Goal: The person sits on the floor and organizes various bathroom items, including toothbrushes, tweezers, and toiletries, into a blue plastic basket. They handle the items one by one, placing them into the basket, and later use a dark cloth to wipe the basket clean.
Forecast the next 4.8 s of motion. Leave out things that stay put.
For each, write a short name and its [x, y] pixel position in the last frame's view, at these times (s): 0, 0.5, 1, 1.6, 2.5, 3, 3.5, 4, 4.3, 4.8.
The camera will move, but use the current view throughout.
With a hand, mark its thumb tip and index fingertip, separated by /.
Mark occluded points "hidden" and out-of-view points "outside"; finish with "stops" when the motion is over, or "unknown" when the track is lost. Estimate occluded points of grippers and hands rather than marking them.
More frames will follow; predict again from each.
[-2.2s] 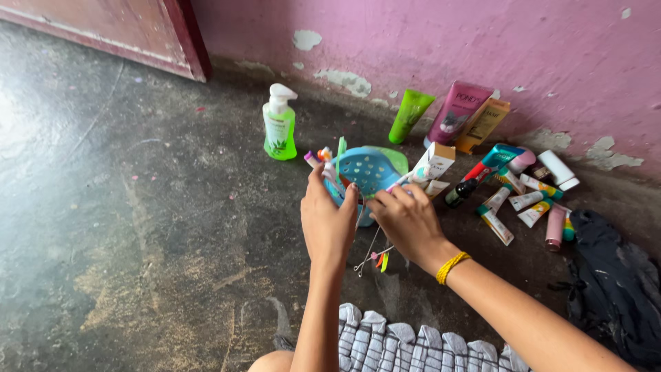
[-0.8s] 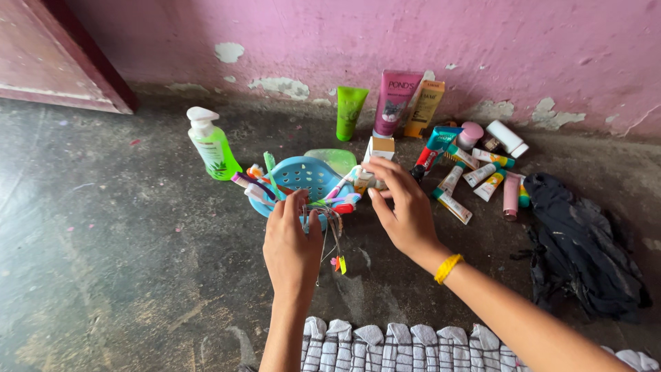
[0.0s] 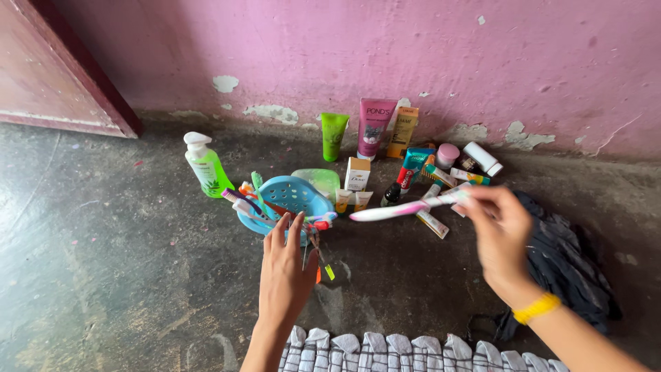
pink and white toothbrush: [408, 208] [420, 248] [407, 248] [411, 255] [406, 258] stops
red toothbrush: [318, 225] [318, 225] [318, 225] [318, 225] [318, 225] [318, 225] [328, 231] [318, 222] [337, 243] [411, 272]
green and lilac toothbrush: [313, 218] [313, 218] [313, 218] [313, 218] [313, 218] [313, 218] [313, 218] [322, 228] [347, 251] [419, 345]
left hand: [313, 253]/[299, 213] [368, 281]/[358, 251] [361, 275]/[356, 240] [358, 279]/[363, 253] [353, 259]/[361, 241] [335, 241]/[323, 226] [330, 239]/[326, 228] [322, 241]/[312, 229] [352, 283]/[348, 275] [403, 331]/[408, 317]
right hand: [469, 201]/[469, 195] [481, 252]/[480, 250] [463, 252]/[462, 251] [454, 265]/[452, 259] [459, 259]/[459, 252] [439, 268]/[441, 248] [441, 265]/[440, 245] [441, 265]/[439, 247] [442, 276]/[439, 260] [416, 318]/[411, 283]

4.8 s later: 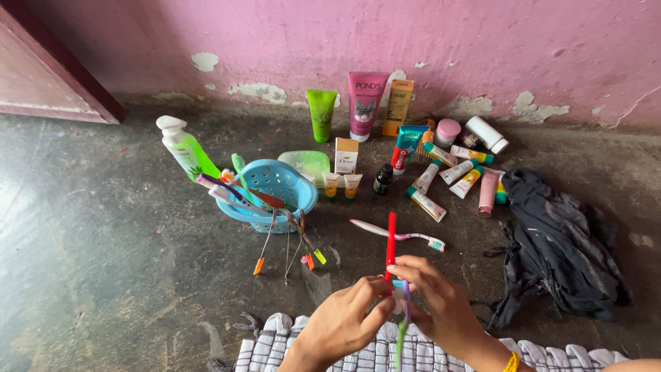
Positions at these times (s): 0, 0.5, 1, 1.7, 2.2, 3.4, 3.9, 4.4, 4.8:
red toothbrush: [391, 253] [382, 236] [366, 236] [352, 214] [353, 217] [438, 220] [405, 228] [408, 226] [411, 225]
green and lilac toothbrush: [402, 329] [393, 304] [390, 307] [412, 229] [411, 226] [398, 216] stops
left hand: [384, 314]/[389, 300] [373, 283]/[376, 268] [355, 272]/[363, 255] [354, 256]/[352, 241] [355, 261]/[355, 243] [375, 293]/[391, 270] [362, 271]/[375, 249] [336, 238]/[335, 206] [215, 217]/[213, 206]
right hand: [400, 301]/[394, 265] [407, 271]/[395, 254] [400, 272]/[396, 258] [444, 237]/[448, 226] [450, 237]/[453, 220] [429, 248]/[428, 252] [425, 249]/[428, 239] [440, 250]/[442, 229] [340, 240]/[343, 217]

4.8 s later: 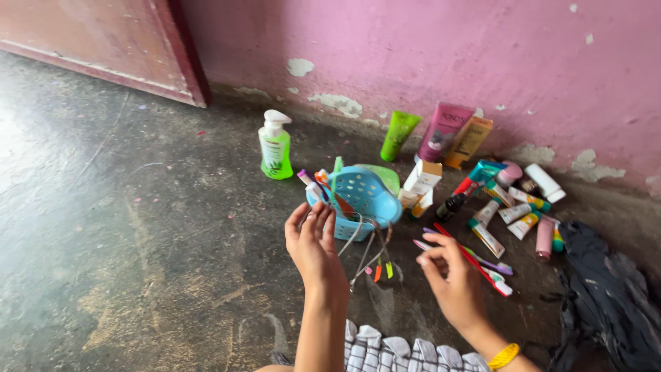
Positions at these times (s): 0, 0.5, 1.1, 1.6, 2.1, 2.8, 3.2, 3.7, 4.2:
mint green toothbrush: [336, 178] [336, 178] [383, 177] [509, 225] [480, 246] [471, 252] stops
dark purple toothbrush: [314, 186] [314, 186] [314, 186] [314, 186] [314, 186] [314, 186] [314, 186] [330, 195] [394, 207]
left hand: [310, 216]/[306, 205] [292, 208]/[290, 200] [298, 207]/[294, 197] [394, 237]/[394, 227] [405, 262]/[409, 244] [406, 242]/[410, 225] [343, 210]/[330, 195] [333, 197]/[306, 176] [406, 214]/[409, 204]
right hand: [422, 260]/[427, 238] [342, 190]/[326, 156] [418, 172]/[420, 160] [564, 262]/[562, 257] [525, 275]/[519, 268] [520, 277]/[516, 268] [530, 286]/[532, 270] [491, 288]/[494, 269] [503, 277]/[503, 258]

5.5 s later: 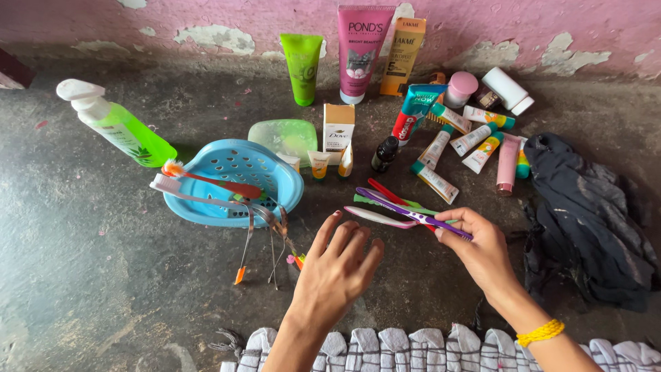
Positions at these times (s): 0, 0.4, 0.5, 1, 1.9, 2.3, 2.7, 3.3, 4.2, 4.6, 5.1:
dark purple toothbrush: [413, 214] [413, 206] [411, 205] [405, 203] stops
white toothbrush: [196, 195] [196, 195] [196, 195] [196, 195] [205, 202] [278, 210] [389, 207] [399, 223] [401, 214] stops
left hand: [365, 261]/[376, 241] [358, 253]/[372, 237] [357, 251]/[371, 237] [284, 228]/[291, 215] [187, 192]/[171, 176] [354, 267]/[354, 286] [418, 338]/[417, 332] [385, 292]/[391, 270] [376, 273]/[383, 255] [232, 196]/[219, 172] [212, 200]/[182, 169]
right hand: [440, 234]/[437, 222] [455, 228]/[455, 212] [457, 229]/[454, 206] [469, 218]/[473, 199] [422, 249]/[418, 237] [428, 256]/[411, 250] [414, 264]/[403, 273] [440, 235]/[443, 232] [448, 229]/[448, 216] [440, 230]/[438, 215] [438, 230]/[436, 215]

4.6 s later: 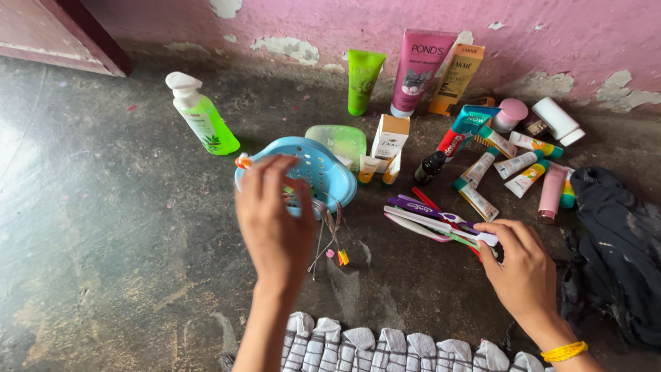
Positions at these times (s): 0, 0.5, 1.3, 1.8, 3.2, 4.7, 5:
orange carrot-shaped toothbrush: [246, 162] [286, 177] [379, 216] [448, 216] stops
plain metal tongue cleaner: [319, 243] [319, 243] [319, 243] [319, 243] [319, 243] [337, 202] [408, 173]
left hand: [299, 182]/[293, 159] [276, 185]/[256, 154] [420, 248]/[426, 250] [465, 328]/[462, 324] [412, 281]/[420, 277] [277, 184]/[283, 193] [279, 186]/[274, 192]
right hand: [481, 242]/[480, 227] [479, 241]/[479, 226] [462, 252]/[447, 245] [459, 263]/[445, 263] [500, 238]/[494, 222] [350, 211]/[350, 210] [424, 202]/[420, 205]

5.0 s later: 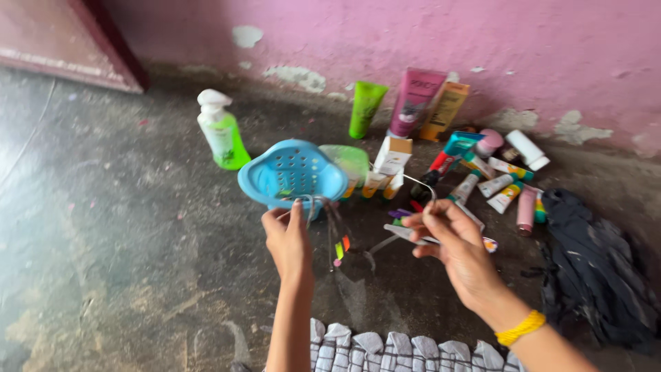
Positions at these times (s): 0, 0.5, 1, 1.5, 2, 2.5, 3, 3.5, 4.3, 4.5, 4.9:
plain metal tongue cleaner: [418, 191] [524, 237] [470, 230] [458, 236] [458, 236] [458, 236] [458, 236] hidden hidden hidden hidden
orange-tipped metal tongue cleaner: [323, 220] [323, 220] [323, 220] [313, 211] [316, 189] [456, 278] [441, 261] [456, 238] [441, 233] stops
neon green-tipped metal tongue cleaner: [336, 238] [336, 238] [336, 238] [336, 238] [336, 238] [336, 238] [336, 238] [338, 218] [336, 233] [330, 227] [332, 217]
left hand: [297, 202]/[288, 209] [401, 268]/[403, 238] [396, 256]/[397, 232] [311, 224]/[296, 213] [319, 220]/[316, 211] [424, 267]/[429, 253] [412, 260]/[412, 251] [349, 233]/[339, 225] [334, 234]/[328, 226] [328, 232]/[322, 226] [322, 218]/[319, 214]
right hand: [431, 217]/[427, 219] [514, 253]/[504, 248] [465, 259]/[462, 249] [470, 269]/[468, 253] [480, 286]/[475, 272] [472, 280]/[471, 253] [436, 296]/[428, 284] [454, 273]/[453, 249] [469, 265]/[474, 241] [472, 267]/[478, 243] [474, 266]/[478, 245]

